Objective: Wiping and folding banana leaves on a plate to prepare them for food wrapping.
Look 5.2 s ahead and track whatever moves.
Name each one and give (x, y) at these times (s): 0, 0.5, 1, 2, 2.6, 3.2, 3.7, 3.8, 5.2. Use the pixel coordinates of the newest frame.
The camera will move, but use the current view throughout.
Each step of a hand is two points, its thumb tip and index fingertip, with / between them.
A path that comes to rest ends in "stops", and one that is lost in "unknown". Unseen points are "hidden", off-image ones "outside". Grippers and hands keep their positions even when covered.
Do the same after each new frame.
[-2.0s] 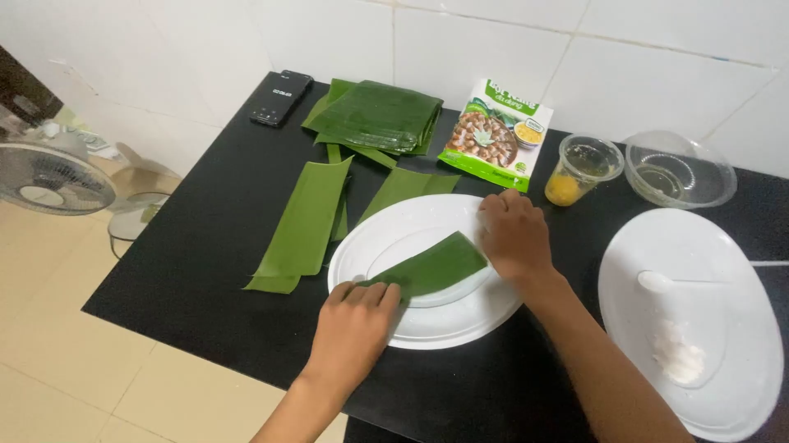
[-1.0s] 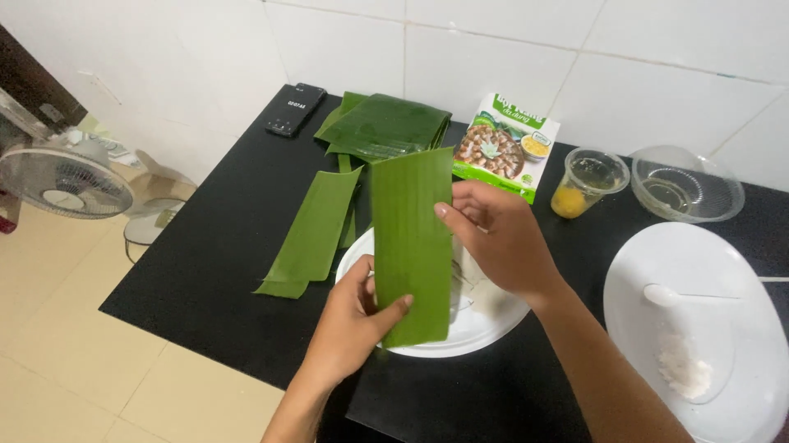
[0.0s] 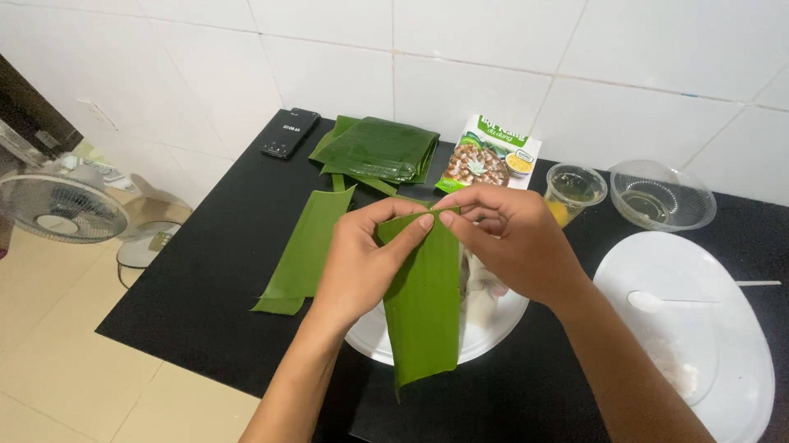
banana leaf piece: (422, 295) (432, 303) (433, 299) (441, 309) (434, 306) (437, 294) (438, 290) (435, 285) (435, 269)
left hand: (425, 218)/(435, 213) (432, 223)/(442, 219) (428, 224)/(437, 220) (426, 242)/(434, 229) (423, 233)/(429, 227) (429, 225)/(437, 225) (429, 222)/(442, 220) (428, 221)/(442, 220) (422, 232)/(419, 222)
right hand: (450, 225)/(442, 213) (449, 229)/(444, 216) (442, 231)/(441, 217) (445, 238)/(437, 230) (451, 234)/(443, 228) (448, 232)/(443, 224) (448, 227)/(447, 216) (445, 224)/(448, 216) (445, 202)/(439, 204)

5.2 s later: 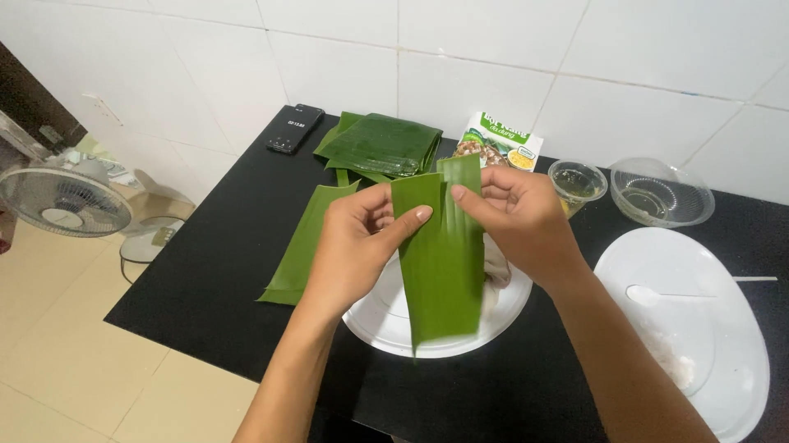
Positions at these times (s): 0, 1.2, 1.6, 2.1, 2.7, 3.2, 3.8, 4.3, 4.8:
banana leaf piece: (440, 256) (430, 217) (431, 212) (428, 205) (413, 181) (390, 163) (331, 180) (366, 199) (385, 191)
narrow banana leaf strip: hidden hidden hidden hidden hidden (460, 202) (459, 205) (377, 189) (390, 187)
left hand: (427, 221)/(425, 211) (417, 215)/(411, 194) (438, 228)/(434, 204) (423, 238)/(415, 217) (416, 237)/(407, 209) (410, 232)/(402, 213) (348, 224)/(338, 202) (383, 240)/(385, 210) (374, 229)/(383, 212)
right hand: (451, 191)/(444, 193) (445, 206)/(441, 213) (448, 197)/(445, 204) (442, 201)/(441, 208) (438, 209)/(435, 210) (439, 194)/(437, 197) (451, 205)/(454, 191) (392, 245)/(405, 220) (407, 265)/(426, 239)

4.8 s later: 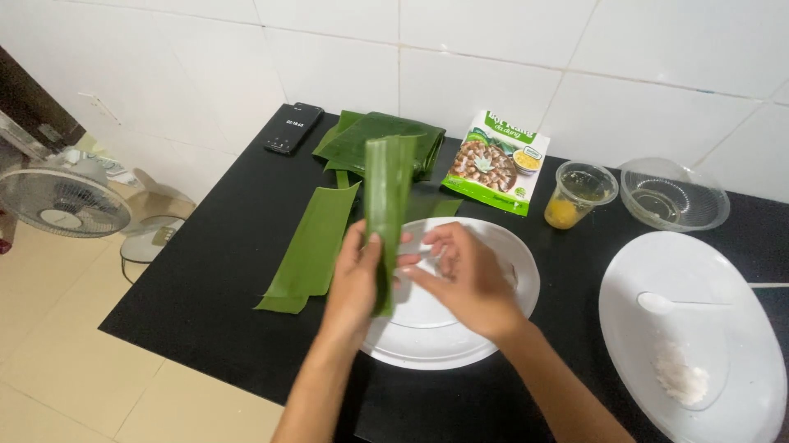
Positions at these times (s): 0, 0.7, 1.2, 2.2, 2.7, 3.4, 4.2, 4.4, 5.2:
banana leaf piece: (385, 221) (364, 198) (394, 199) (402, 222) stops
narrow banana leaf strip: (391, 215) (370, 202) (393, 199) (412, 210) stops
wide banana leaf piece: (311, 242) (311, 242) (311, 242) (318, 232) (278, 185) (437, 274) (458, 283) (449, 285) (434, 268)
crumpled white cloth: (507, 273) (484, 283) (516, 270) (474, 290) (480, 286) (527, 288) (443, 274) (457, 274) (563, 234)
left hand: (375, 239)/(385, 220) (351, 236)/(355, 226) (357, 230)/(360, 223) (310, 238)/(287, 224) (271, 216)/(257, 205) (364, 268)/(363, 266) (397, 288)/(388, 292) (388, 287)/(381, 289) (365, 315)/(387, 281)
right hand: (411, 277)/(430, 249) (504, 294)/(482, 276) (527, 273)/(516, 240) (475, 287)/(477, 267) (489, 293)/(482, 270) (527, 282)/(523, 262) (446, 271)/(451, 264) (464, 267)/(469, 264) (580, 212)/(586, 215)

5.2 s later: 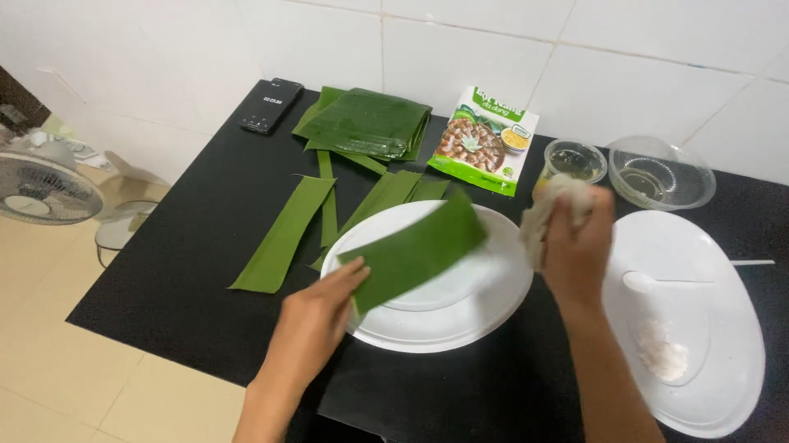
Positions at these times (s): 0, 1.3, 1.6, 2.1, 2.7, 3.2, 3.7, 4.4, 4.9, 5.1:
wide banana leaf piece: (413, 252) (446, 260) (429, 267) (311, 271) (400, 249) (415, 282) (410, 282) (415, 282) (411, 269) (411, 272)
crumpled white cloth: (550, 215) (398, 264) (444, 255) (461, 243) (514, 239) (500, 245) (490, 252) (464, 264) (396, 269) (437, 257)
left hand: (346, 301)/(368, 266) (375, 277)/(377, 241) (364, 277)/(375, 248) (233, 259)/(235, 247) (451, 296)/(435, 263) (371, 277)/(329, 229) (375, 284)/(329, 236) (373, 268)/(341, 231) (354, 266)/(354, 249) (353, 265)/(354, 251)
right hand: (567, 192)/(573, 195) (398, 260)/(401, 255) (450, 249)/(456, 244) (464, 237)/(475, 230) (520, 209)/(523, 215) (501, 216)/(502, 225) (488, 224)/(490, 229) (473, 252)/(465, 230) (401, 272)/(404, 253) (447, 258)/(449, 250)

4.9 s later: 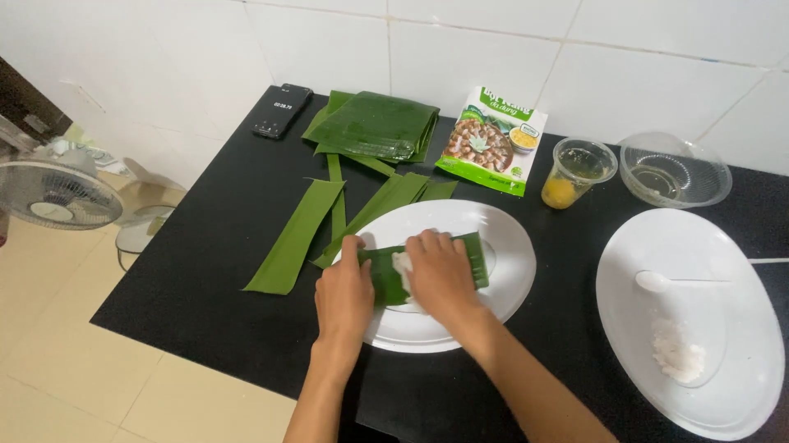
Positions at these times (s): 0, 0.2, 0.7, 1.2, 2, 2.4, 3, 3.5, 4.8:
wide banana leaf piece: (419, 269) (419, 272) (430, 271) (437, 272) (432, 255) (461, 267) (439, 273) (424, 264) (419, 271)
crumpled white cloth: (404, 269) (445, 257) (468, 255) (471, 264) (566, 223) (421, 273) (493, 260) (456, 247) (437, 267)
left hand: (363, 267)/(363, 250) (362, 266)/(362, 252) (397, 272)/(388, 259) (402, 282)/(390, 268) (371, 290)/(408, 276) (425, 317)/(418, 309) (407, 317)/(418, 293) (436, 306)/(431, 276) (431, 318)/(430, 280)
right hand: (409, 272)/(412, 254) (455, 257)/(458, 250) (480, 221)/(465, 220) (475, 264)/(477, 251) (573, 186)/(583, 188) (414, 259)/(403, 242) (507, 263)/(493, 245) (460, 239)/(448, 219) (442, 271)/(423, 262)

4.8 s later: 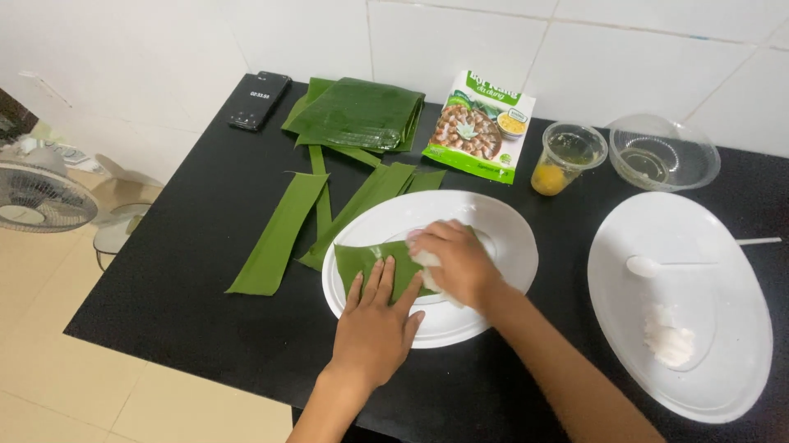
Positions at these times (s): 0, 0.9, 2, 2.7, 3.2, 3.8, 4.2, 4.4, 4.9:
wide banana leaf piece: (408, 266) (407, 268) (397, 269) (414, 274) (399, 216) (435, 241) (433, 239) (427, 250) (348, 290)
crumpled white cloth: (427, 261) (438, 226) (416, 266) (493, 266) (547, 242) (475, 254) (447, 265) (467, 245) (473, 250)
left hand: (422, 314)/(420, 274) (413, 318)/(429, 281) (413, 317)/(423, 300) (414, 319)/(430, 286) (361, 256)/(366, 250) (431, 307)/(432, 288) (425, 321)/(428, 292) (436, 339)/(416, 298) (274, 335)/(272, 361)
right hand: (432, 265)/(412, 256) (456, 208)/(438, 176) (413, 246)/(400, 240) (505, 253)/(487, 251) (547, 205)/(541, 200) (474, 231)/(469, 213) (438, 250)/(439, 244) (471, 230)/(466, 225) (472, 242)/(470, 234)

